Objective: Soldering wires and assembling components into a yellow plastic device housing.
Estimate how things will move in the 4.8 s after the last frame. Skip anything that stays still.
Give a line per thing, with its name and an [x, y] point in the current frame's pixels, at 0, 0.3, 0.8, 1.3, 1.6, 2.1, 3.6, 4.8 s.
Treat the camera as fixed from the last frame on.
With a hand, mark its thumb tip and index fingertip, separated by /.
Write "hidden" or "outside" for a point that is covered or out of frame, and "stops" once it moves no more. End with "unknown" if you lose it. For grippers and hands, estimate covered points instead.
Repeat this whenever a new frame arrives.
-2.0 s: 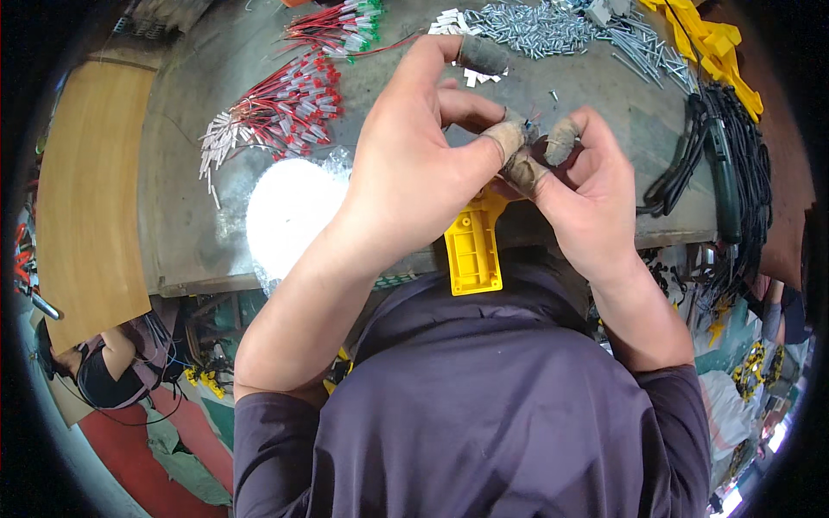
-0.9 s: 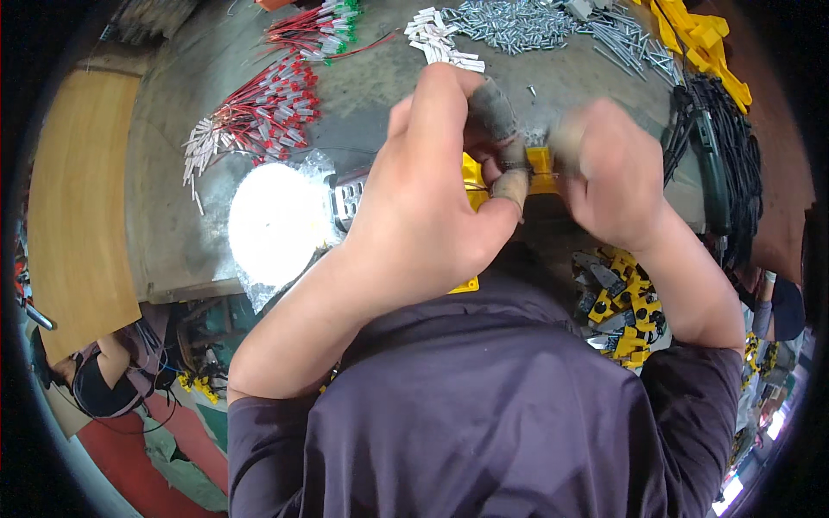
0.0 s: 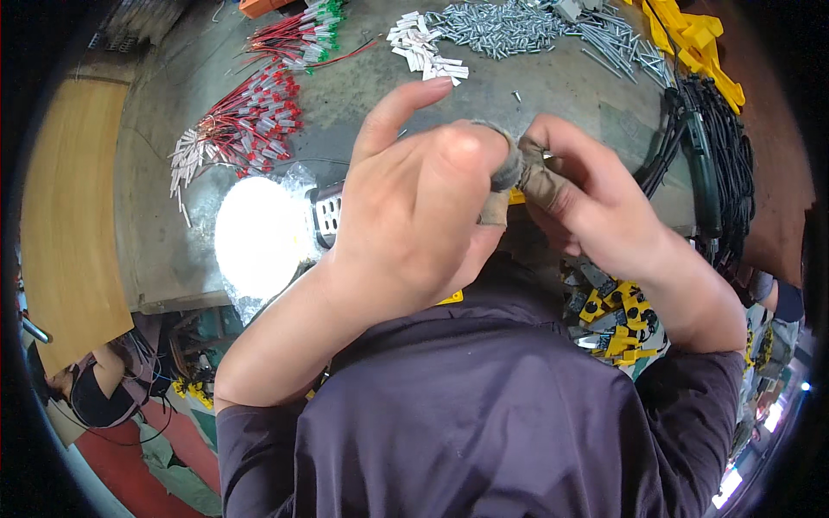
black power cord: [663, 150] [666, 151] [667, 148] [677, 148] [676, 155] [597, 187] stops
left hand: [460, 184]/[492, 143] [469, 183]/[472, 112] [468, 173]/[481, 110] [473, 178]/[468, 104] [460, 160]/[443, 100] [351, 73]/[317, 37] [287, 51]/outside [215, 55]/[169, 19]
right hand: [531, 199]/[520, 160] [532, 162]/[531, 146] [531, 169]/[521, 151] [559, 161]/[558, 121] [585, 219]/[578, 158] [546, 139]/[526, 99] [390, 11]/outside outside

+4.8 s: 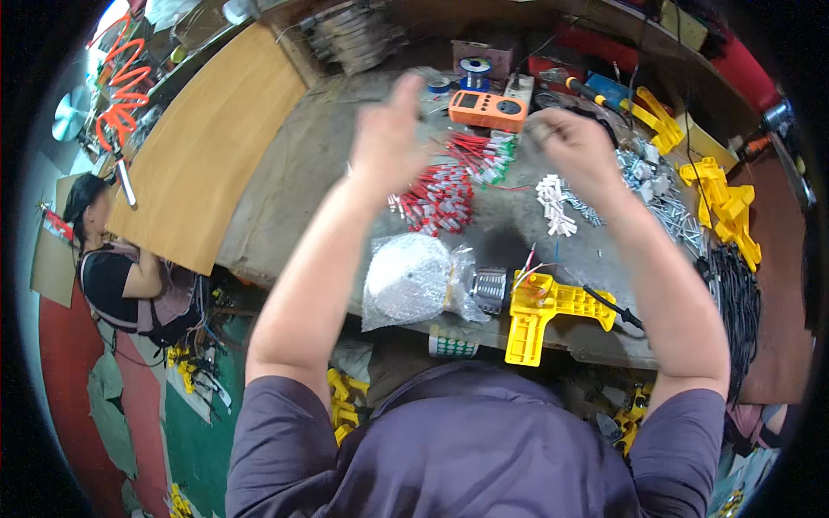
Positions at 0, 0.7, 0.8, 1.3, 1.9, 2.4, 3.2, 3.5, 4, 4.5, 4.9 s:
black and orange soldering iron: [586, 92] [622, 110] [629, 127] [647, 253] [642, 257] [641, 256] [624, 263] [624, 264] [633, 272] [634, 290] [632, 293]
thin silver solder wire: hidden [509, 217] [516, 222] [526, 241] [525, 243] [524, 241] [504, 255] [504, 253] [503, 270] stops
left hand: [433, 138]/[415, 86] [495, 219]/[498, 198] [495, 223]/[499, 202] [496, 241]/[501, 218] [495, 241]/[501, 219] [491, 242]/[498, 216] [467, 257]/[475, 231] [469, 257]/[478, 231] [470, 265]/[482, 239] [473, 275]/[491, 243] [478, 270]/[492, 243]
right hand: [531, 129]/[526, 122] [643, 112]/[638, 114] [656, 126]/[649, 127] [690, 246]/[683, 238] [687, 249]/[677, 240] [686, 249]/[676, 241] [674, 249]/[661, 238] [673, 251]/[661, 240] [683, 259]/[667, 247] [690, 278]/[674, 261] [688, 280]/[672, 264]

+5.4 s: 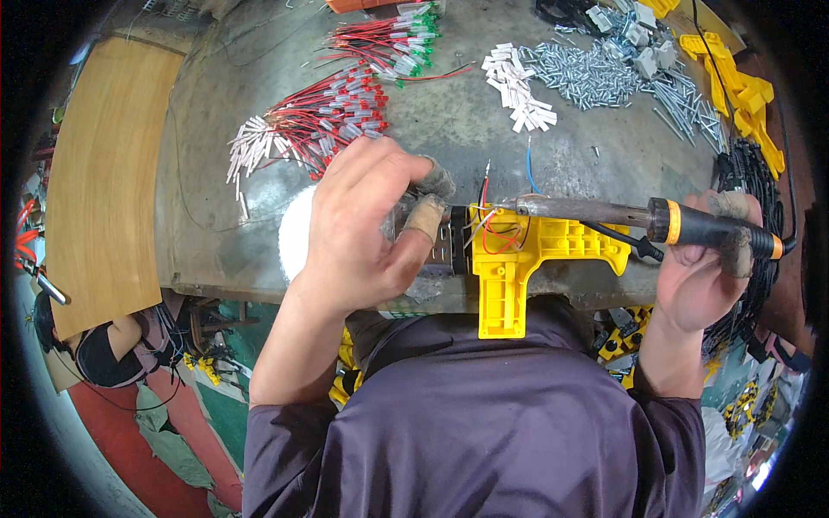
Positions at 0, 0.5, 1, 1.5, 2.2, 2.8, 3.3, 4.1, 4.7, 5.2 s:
black power cord: [646, 249] [646, 249] [646, 249] [646, 249] [714, 252] [698, 256] [708, 220] stops
black and orange soldering iron: [655, 220] [697, 151] outside hidden hidden hidden hidden hidden hidden hidden
thin silver solder wire: [459, 207] hidden hidden hidden [436, 150] stops
left hand: [417, 210]/[422, 176] [488, 214]/[488, 181] [497, 222]/[491, 207] [494, 232]/[486, 215] [529, 268]/[523, 249] [499, 256]/[480, 212] [484, 219]/[466, 182] [471, 221]/[470, 190] [475, 224]/[471, 197] [475, 220]/[466, 180]
right hand: [743, 240]/[721, 199] [770, 172]/[752, 140] unknown

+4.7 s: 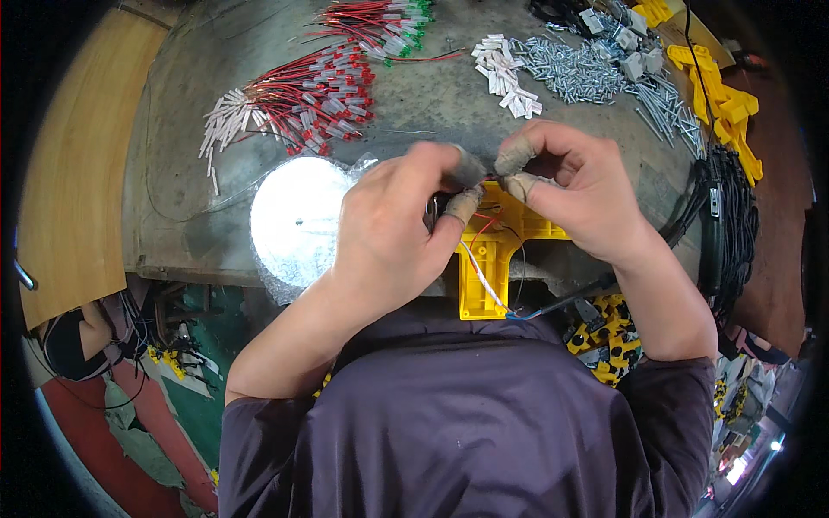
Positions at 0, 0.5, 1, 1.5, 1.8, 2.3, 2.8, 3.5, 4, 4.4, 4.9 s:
yellow plastic device housing with heating plate: [496, 223] [496, 223] [496, 223] [496, 223] [496, 223] [496, 223] [496, 223] [496, 223] [496, 223] [525, 208] [526, 211]
black power cord: [686, 214] [686, 214] [686, 214] [683, 228] [695, 217] [700, 188] [690, 186] [679, 199] [675, 201] stops
white insulating sleeve: [494, 175] [491, 178] [485, 194] [476, 163] stops
white insulating sleeve: hidden hidden hidden hidden hidden hidden [564, 133] [534, 182] [532, 179] [506, 156] [506, 156]
left hand: [456, 205]/[455, 177] [457, 202]/[451, 159] [467, 206]/[446, 135] [533, 282]/[539, 246] [519, 239]/[544, 227] [488, 208]/[511, 197] [485, 199]/[496, 168] [488, 200]/[495, 168] [488, 199]/[485, 157] [488, 194]/[456, 107] [485, 187]/[460, 107]
right hand: [524, 180]/[505, 160] [528, 187]/[514, 165] [533, 188]/[521, 164] [561, 266]/[566, 252] [614, 256]/[625, 225] [566, 137]/[571, 117] [563, 141]/[559, 117] [546, 193]/[532, 168] [548, 189]/[544, 169] [634, 27]/[636, 10] [671, 28]/[667, 12]

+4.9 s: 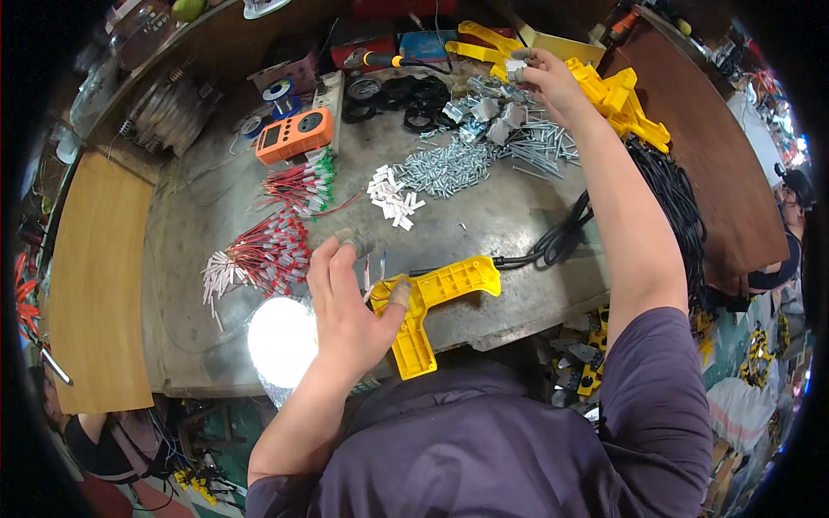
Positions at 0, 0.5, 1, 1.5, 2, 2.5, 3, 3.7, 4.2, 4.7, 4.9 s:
yellow plastic device housing with heating plate: [414, 297] [438, 313] [438, 313] [438, 313] [438, 313] [438, 313] [395, 310] [395, 300] [389, 294] [390, 306] [383, 316]
metal thermostat switch: [517, 70] [462, 261] [404, 342] [565, 233] hidden hidden hidden hidden hidden hidden hidden
left hand: [393, 289]/[351, 244] [469, 306]/[425, 250] [364, 344]/[389, 276] [485, 317]/[462, 271] [416, 329]/[412, 295] [376, 375]/[369, 339] [359, 342]/[332, 281] [363, 350]/[338, 289] [362, 348]/[338, 288] [367, 342]/[340, 279] [389, 322]/[360, 258]
right hand: [516, 71]/[511, 57] [472, 284]/[486, 250] [479, 296]/[456, 285] [522, 246]/[524, 193] [489, 313]/[466, 298] [502, 329]/[482, 320] [502, 291]/[485, 279] [454, 320]/[427, 301] [416, 327]/[415, 312] [425, 323]/[406, 307] [447, 314]/[428, 290]

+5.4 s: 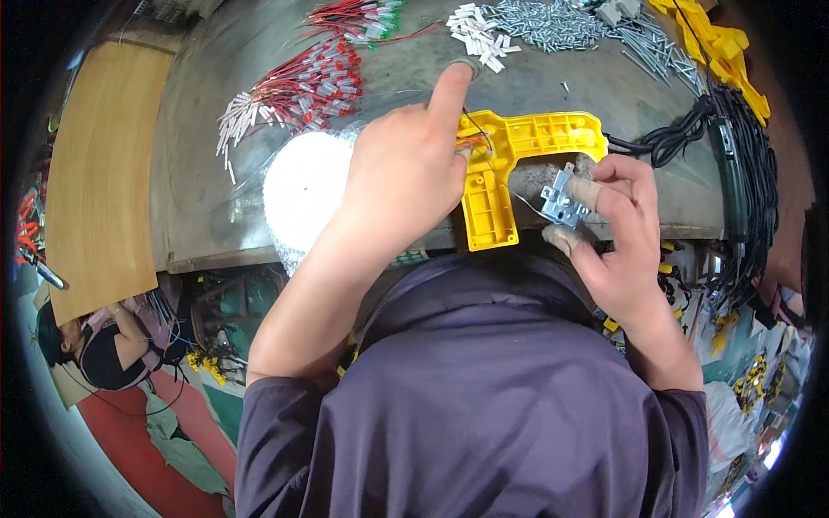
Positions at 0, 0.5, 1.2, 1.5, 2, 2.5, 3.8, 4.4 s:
yellow plastic device housing with heating plate: [492, 150] [491, 154] [488, 150] [493, 149] [491, 148] [476, 154] [483, 168] [483, 168]
metal thermostat switch: [565, 198] [509, 205] [485, 214] [492, 221] [489, 221] stops
left hand: [456, 151]/[457, 75] [465, 165]/[466, 78] [462, 159]/[475, 80] [466, 159]/[476, 74] [458, 161]/[467, 72] [445, 187]/[391, 69] [436, 189]/[464, 150] [339, 120]/[338, 82]
right hand: [570, 224]/[573, 189] [540, 230]/[537, 212] [509, 221]/[508, 188] [499, 213]/[500, 186] [497, 223]/[494, 197] [469, 129]/[466, 98] [527, 156]/[493, 115] outside

